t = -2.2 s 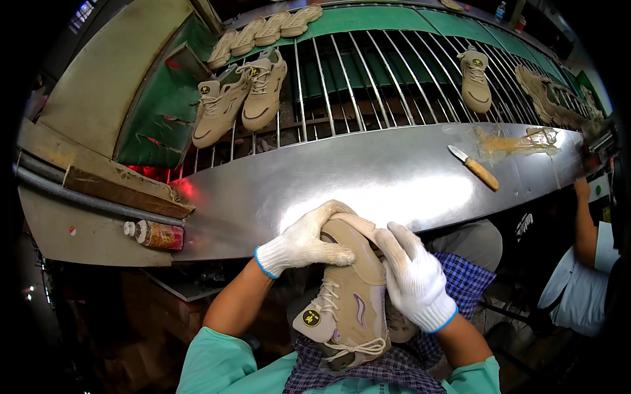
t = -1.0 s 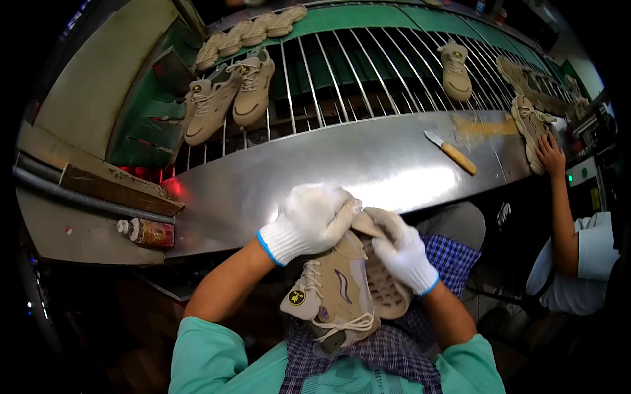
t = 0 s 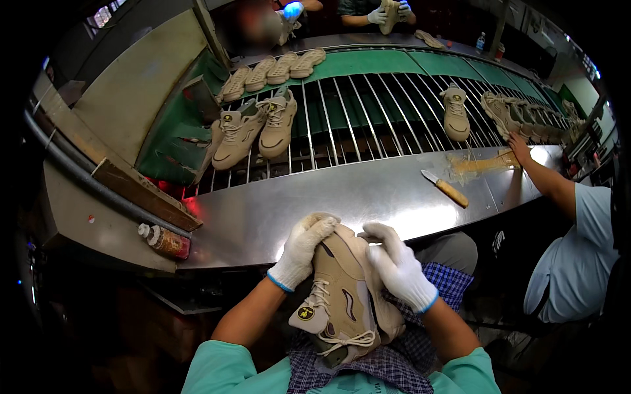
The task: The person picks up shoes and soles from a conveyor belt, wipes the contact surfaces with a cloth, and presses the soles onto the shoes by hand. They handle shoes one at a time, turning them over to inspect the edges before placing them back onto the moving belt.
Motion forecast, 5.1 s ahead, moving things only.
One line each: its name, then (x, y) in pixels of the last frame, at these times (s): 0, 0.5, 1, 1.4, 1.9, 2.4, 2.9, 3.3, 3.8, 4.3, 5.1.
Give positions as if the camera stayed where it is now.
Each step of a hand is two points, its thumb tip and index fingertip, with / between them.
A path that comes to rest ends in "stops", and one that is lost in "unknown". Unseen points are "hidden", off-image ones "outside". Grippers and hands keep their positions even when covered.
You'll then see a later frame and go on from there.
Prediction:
beige sneaker with chunky sole: (345, 291) (358, 299) (344, 292) (311, 273) (343, 285) (352, 296) (349, 292) (360, 294) (372, 291) (327, 289) (320, 325)
left hand: (330, 220)/(337, 219) (346, 222)/(355, 207) (308, 243)/(336, 245) (266, 211)/(298, 212) (349, 241)/(355, 250) (348, 345)/(337, 308) (350, 332)/(324, 310) (352, 334)/(327, 309) (357, 331)/(326, 299) (294, 258)/(304, 244) (307, 274)/(329, 282)
right hand: (371, 251)/(366, 238) (357, 234)/(370, 238) (340, 313)/(353, 231) (358, 331)/(358, 265) (347, 320)/(338, 294) (359, 338)/(364, 303) (350, 335)/(369, 293) (364, 318)/(379, 293) (389, 299)/(390, 287) (344, 333)/(358, 289) (334, 352)/(345, 298)

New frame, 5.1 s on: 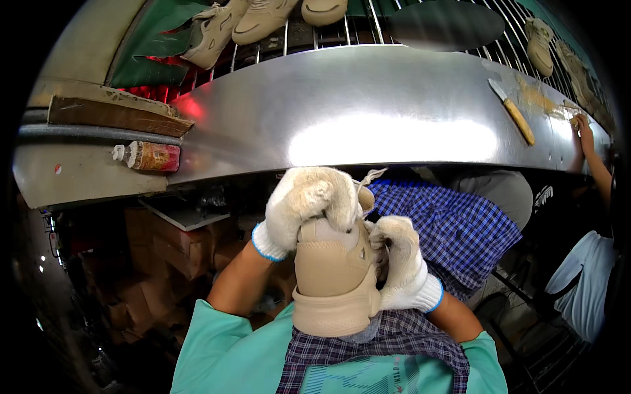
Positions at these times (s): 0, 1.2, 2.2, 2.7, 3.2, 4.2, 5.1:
beige sneaker with chunky sole: (333, 268) (464, 6) (395, 4) (387, 10) (568, 150) (401, 128) (384, 123)
left hand: (321, 192)/(353, 204) (463, 26)/outside outside outside (514, 241)/(545, 162) (419, 237)/(442, 220) (378, 228)/(397, 211)
right hand: (347, 298)/(372, 229) outside (418, 34)/(412, 29) (409, 107)/(417, 73) (585, 165)/(563, 119) (444, 138)/(446, 126) (425, 165)/(417, 141)

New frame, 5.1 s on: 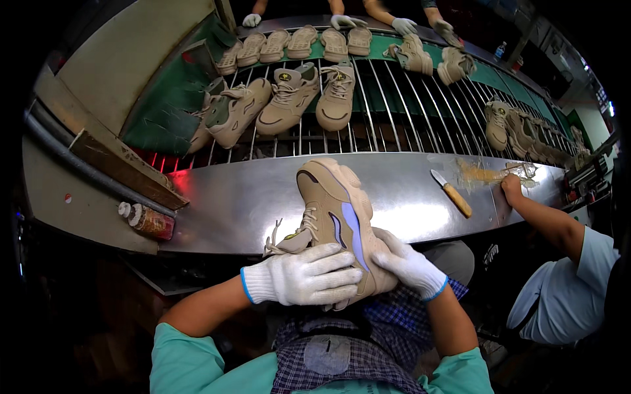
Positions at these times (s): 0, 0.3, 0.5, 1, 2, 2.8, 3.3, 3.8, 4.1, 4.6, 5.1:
beige sneaker with chunky sole: (340, 227) (337, 228) (329, 232) (322, 231) (287, 224) (333, 204) (456, 116) (476, 119) stops
left hand: (339, 297)/(351, 284) (333, 296)/(344, 288) (343, 301)/(350, 286) (329, 299)/(342, 287) (271, 279)/(279, 268) (318, 249)/(288, 172) (253, 221)/(240, 201) (254, 212)/(244, 196) (254, 212)/(244, 198) (250, 205)/(241, 192) (253, 205)/(247, 194)
right hand: (371, 251)/(368, 233) (354, 211)/(360, 218) (339, 217)/(358, 218) (336, 222)/(351, 206) (303, 240)/(294, 225) (363, 201)/(326, 207) (481, 129)/(465, 127) (318, 233)/(319, 231) (339, 201)/(339, 198) (344, 167)/(349, 167) (344, 164)/(348, 163)

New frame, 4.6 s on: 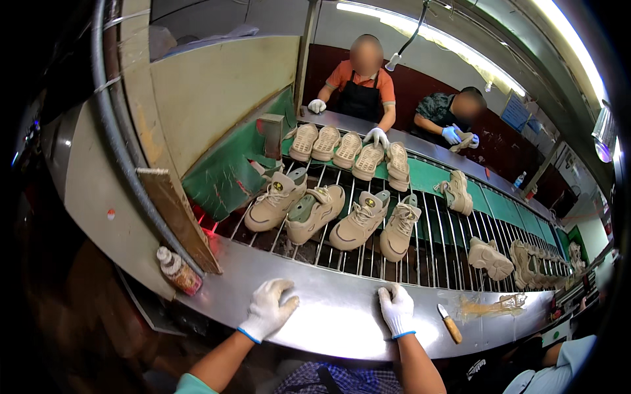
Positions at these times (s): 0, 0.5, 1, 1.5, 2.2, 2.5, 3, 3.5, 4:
beige waffle-pattern sole: (348, 150) (348, 150) (348, 150) (348, 150) (348, 160) (357, 153) (356, 305) stops
beige waffle-pattern sole: (326, 143) (326, 143) (326, 143) (326, 143) (322, 153) (323, 143) (305, 292) (302, 297) (302, 297)
beige laced shoe upper on a last: (275, 200) (275, 200) (275, 200) (275, 200) (275, 200) (275, 200) (275, 200) (270, 195) (328, 156)
left hand: (296, 300)/(290, 285) (298, 301)/(293, 288) (300, 257)/(294, 237) (320, 183)/(329, 168) (325, 173)/(330, 168) (327, 165)/(332, 152) (328, 343)/(331, 325) (261, 206)/(254, 208) (323, 95)/(304, 83)
right hand: (382, 289)/(384, 289) (382, 287)/(384, 285) (356, 267)/(356, 264) (358, 271)/(357, 268) (351, 273)/(351, 268) (348, 270)/(349, 266) (398, 259)/(397, 253) (374, 312)/(383, 301) (372, 313)/(378, 303)

